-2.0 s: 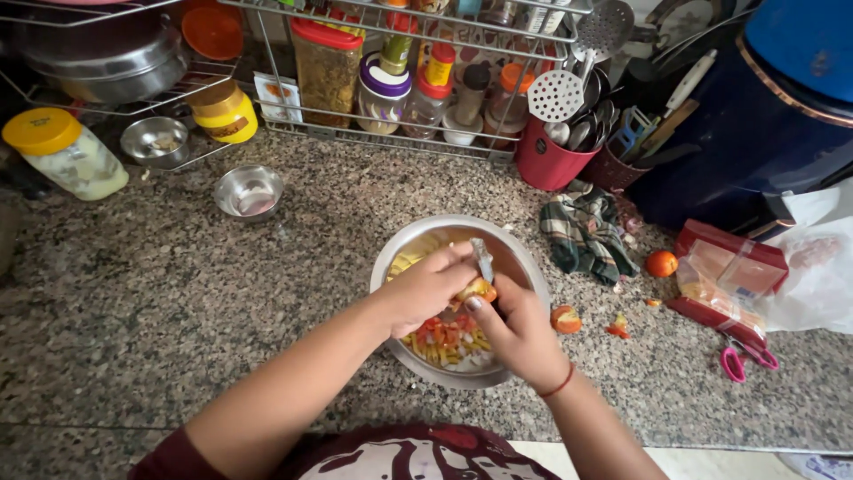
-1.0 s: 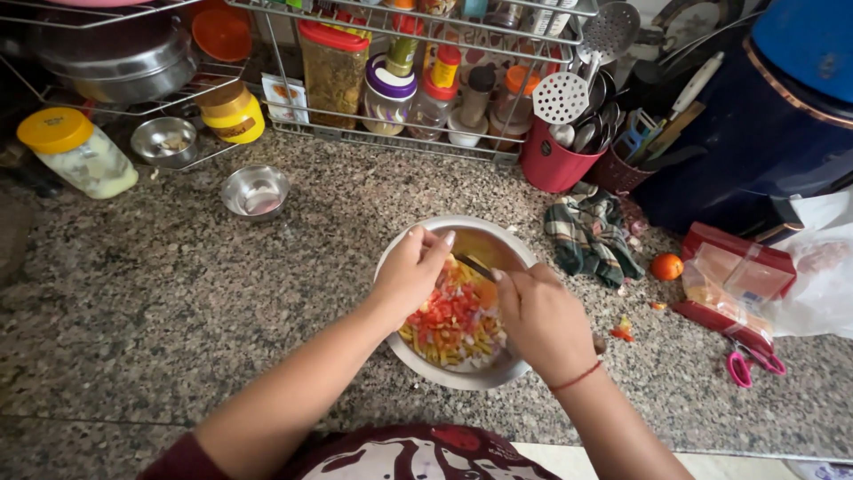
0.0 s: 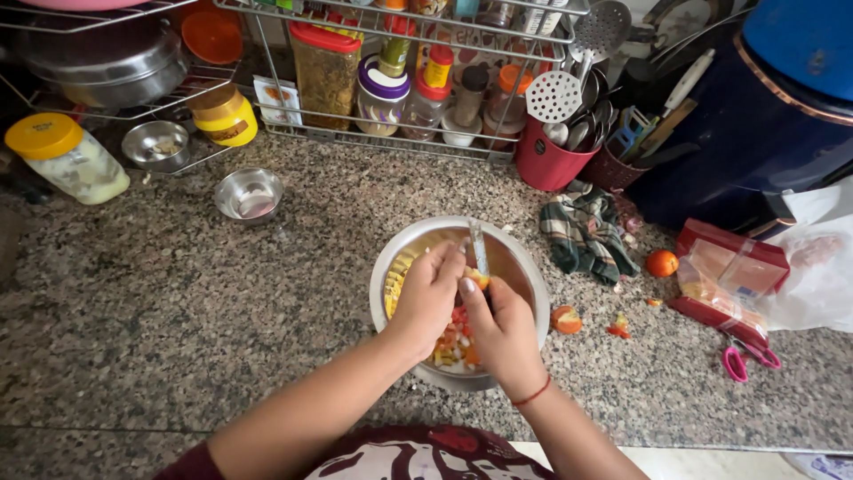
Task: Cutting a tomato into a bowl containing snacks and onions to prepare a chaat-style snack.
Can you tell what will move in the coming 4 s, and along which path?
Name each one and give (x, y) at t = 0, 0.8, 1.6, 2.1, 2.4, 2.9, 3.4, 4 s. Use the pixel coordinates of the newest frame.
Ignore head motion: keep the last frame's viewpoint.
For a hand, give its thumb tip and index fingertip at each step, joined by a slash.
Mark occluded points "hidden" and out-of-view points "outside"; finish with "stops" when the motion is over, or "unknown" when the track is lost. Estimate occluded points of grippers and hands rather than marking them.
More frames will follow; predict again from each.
small kitchen knife: (484, 272) (496, 273) (491, 314) (492, 277) (483, 306) (495, 282) (486, 296) (481, 298)
tomato piece: (476, 280) (481, 286) (460, 253) (478, 289) (476, 315) (470, 289) (476, 305) (480, 297)
left hand: (460, 252)/(474, 258) (468, 273)/(481, 273) (452, 252)/(458, 243) (463, 290)/(476, 285) (466, 317)/(481, 316) (460, 285)/(467, 278) (463, 303)/(476, 297) (465, 297)/(477, 282)
right hand: (465, 285)/(464, 290) (470, 298)/(483, 285) (493, 277)/(487, 329) (475, 307)/(498, 304) (469, 333)/(480, 317) (473, 322)/(499, 308) (467, 322)/(489, 309) (466, 312)/(488, 318)

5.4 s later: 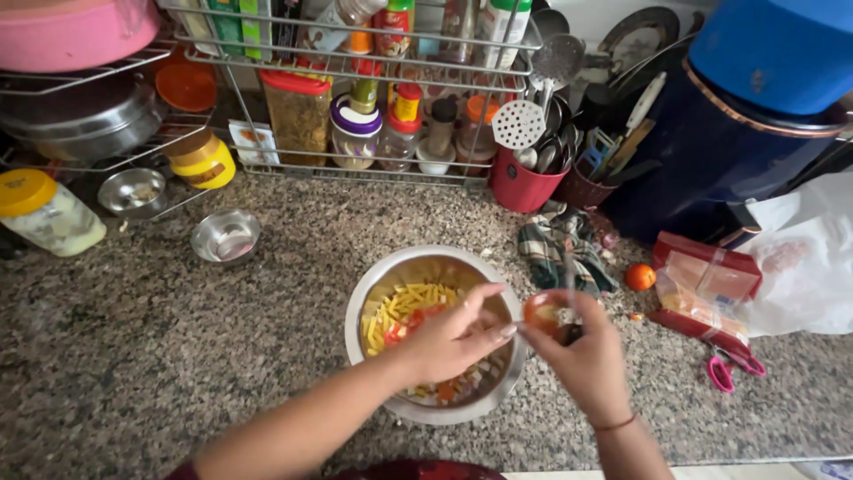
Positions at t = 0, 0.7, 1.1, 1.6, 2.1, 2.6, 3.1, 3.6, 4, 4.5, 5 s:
small kitchen knife: (570, 299) (479, 301) (466, 316) (460, 311) (461, 327) (451, 310) (446, 320) (594, 319) (571, 318) (477, 311) (472, 314)
tomato half: (545, 315) (447, 299) (437, 296) (438, 300) (433, 312) (432, 306) (401, 266) (446, 288) (439, 309) (453, 309) (453, 314)
left hand: (508, 329)/(505, 292) (425, 261)/(461, 284) (403, 251)/(454, 276) (403, 256)/(451, 288) (392, 280)/(450, 302) (392, 280)/(447, 302) (379, 250)/(412, 266) (439, 285)/(453, 270) (437, 286)/(451, 294) (446, 291)/(461, 284) (446, 295)/(463, 286)
right hand: (526, 329)/(548, 299) (451, 334)/(482, 297) (448, 339)/(469, 324) (461, 327)/(460, 340) (453, 333)/(460, 357) (447, 323)/(430, 337) (450, 312)/(457, 361) (569, 338)/(598, 338) (543, 331)/(568, 343) (454, 334)/(482, 316) (448, 333)/(471, 300)

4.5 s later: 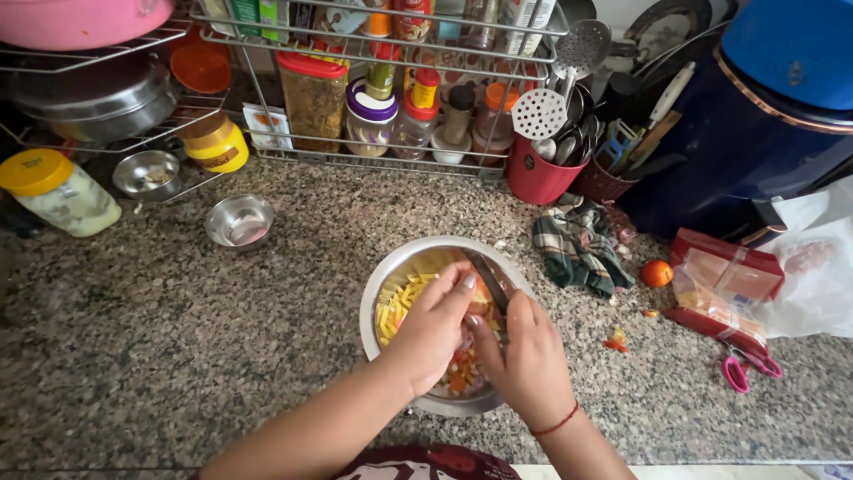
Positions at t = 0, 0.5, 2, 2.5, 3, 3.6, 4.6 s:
small kitchen knife: (500, 300) (496, 303) (483, 309) (461, 299) (475, 297) (459, 297) (455, 298)
tomato half: (476, 297) (477, 303) (465, 317) (457, 290) (459, 308) (453, 290) (452, 281)
left hand: (468, 279)/(483, 272) (469, 283)/(485, 274) (462, 294)/(475, 302) (444, 261)/(449, 277) (452, 278)/(465, 276) (441, 271)/(451, 271) (434, 269)/(451, 275)
right hand: (476, 323)/(505, 305) (472, 322)/(495, 289) (456, 332)/(480, 323) (467, 312)/(460, 347) (449, 325)/(459, 318) (468, 305)/(468, 344) (465, 309)/(446, 344)

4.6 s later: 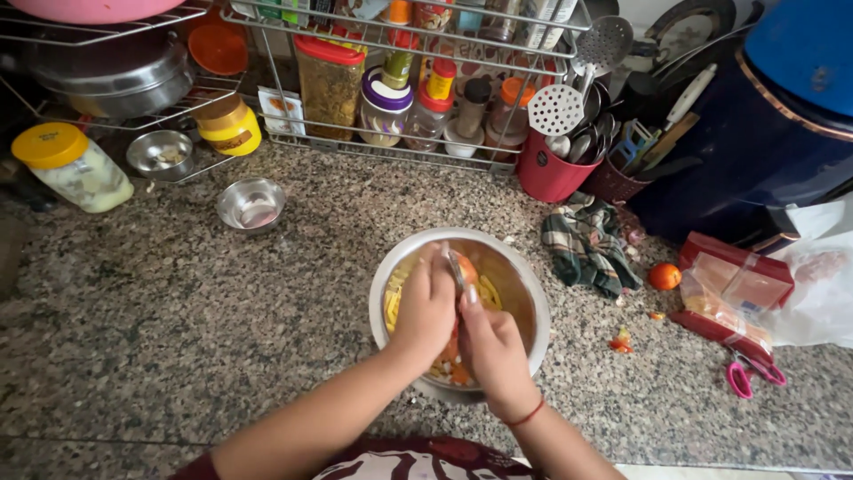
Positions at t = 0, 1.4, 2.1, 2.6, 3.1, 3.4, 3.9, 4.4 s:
small kitchen knife: (464, 288) (483, 293) (471, 295) (466, 301) (513, 291) (474, 295) (470, 295) (457, 309)
tomato half: (462, 271) (464, 295) (464, 295) (445, 261) (445, 275) (454, 291) (464, 299) (441, 265)
left hand: (445, 258)/(461, 265) (449, 258)/(469, 275) (447, 258)/(466, 257) (429, 242)/(441, 251) (443, 253)/(439, 271) (444, 262)/(458, 271) (447, 264)/(459, 260) (424, 240)/(438, 260)
right hand: (474, 300)/(453, 333) (458, 316)/(467, 315) (460, 311)/(469, 334) (477, 306)/(479, 353) (492, 294)/(534, 312) (481, 315)/(471, 321) (458, 309)/(475, 330) (469, 309)/(475, 353)

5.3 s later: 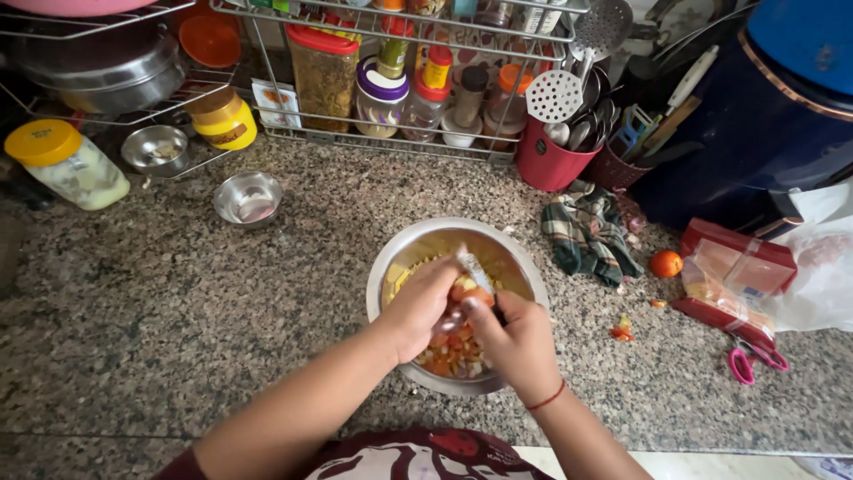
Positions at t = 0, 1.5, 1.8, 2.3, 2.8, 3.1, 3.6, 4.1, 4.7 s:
small kitchen knife: (486, 289) (517, 318) (517, 325) (484, 280) (483, 280) (482, 280) (509, 274) (493, 274) (496, 269)
tomato half: (471, 292) (491, 265) (479, 272) (482, 286) (483, 279) (483, 284) (454, 259) (478, 285) (455, 282)
left hand: (459, 258)/(471, 275) (463, 291)/(474, 275) (478, 284)/(477, 276) (473, 293)/(476, 290) (468, 285)/(474, 273) (469, 292)/(476, 291) (456, 268)/(463, 259) (473, 287)/(479, 285) (460, 282)/(462, 278)
right hand: (470, 307)/(482, 315) (514, 272)/(507, 276) (509, 279)/(503, 281) (487, 298)/(477, 296) (490, 292)/(485, 318) (491, 290)/(490, 325) (494, 286)/(500, 297) (485, 289)/(481, 298) (492, 277)/(507, 290)

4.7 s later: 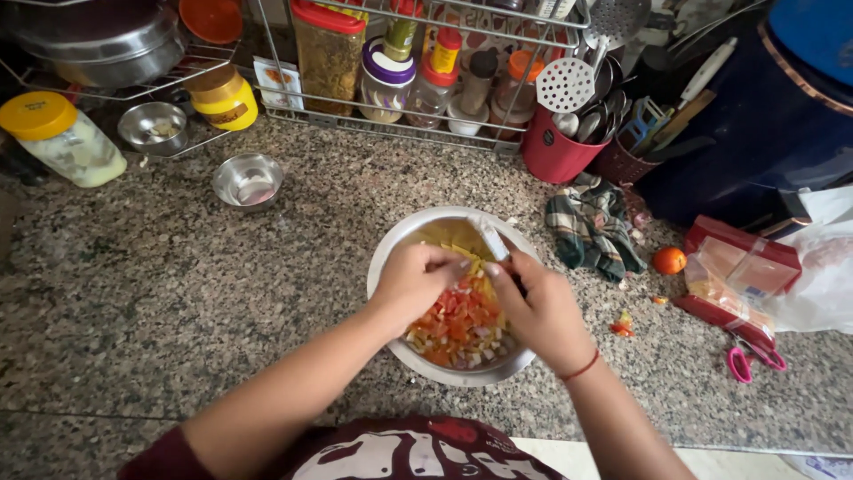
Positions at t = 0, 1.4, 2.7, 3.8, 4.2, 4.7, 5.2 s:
small kitchen knife: (503, 257) (501, 272) (483, 266) (488, 277) (492, 275) (474, 269) (493, 263)
tomato half: (460, 269) (483, 279) (465, 279) (473, 291) (477, 279) (476, 275) (458, 262)
left hand: (465, 269)/(467, 266) (474, 276)/(491, 274) (477, 287)/(471, 272) (465, 280)/(471, 284) (460, 271)/(468, 269) (459, 267)/(472, 257) (448, 259)/(455, 249)
right hand: (499, 265)/(513, 279) (483, 288)/(497, 289) (487, 271)/(483, 290) (469, 308)/(495, 288) (470, 290)/(498, 293) (471, 283)/(491, 298) (489, 263)/(492, 273)

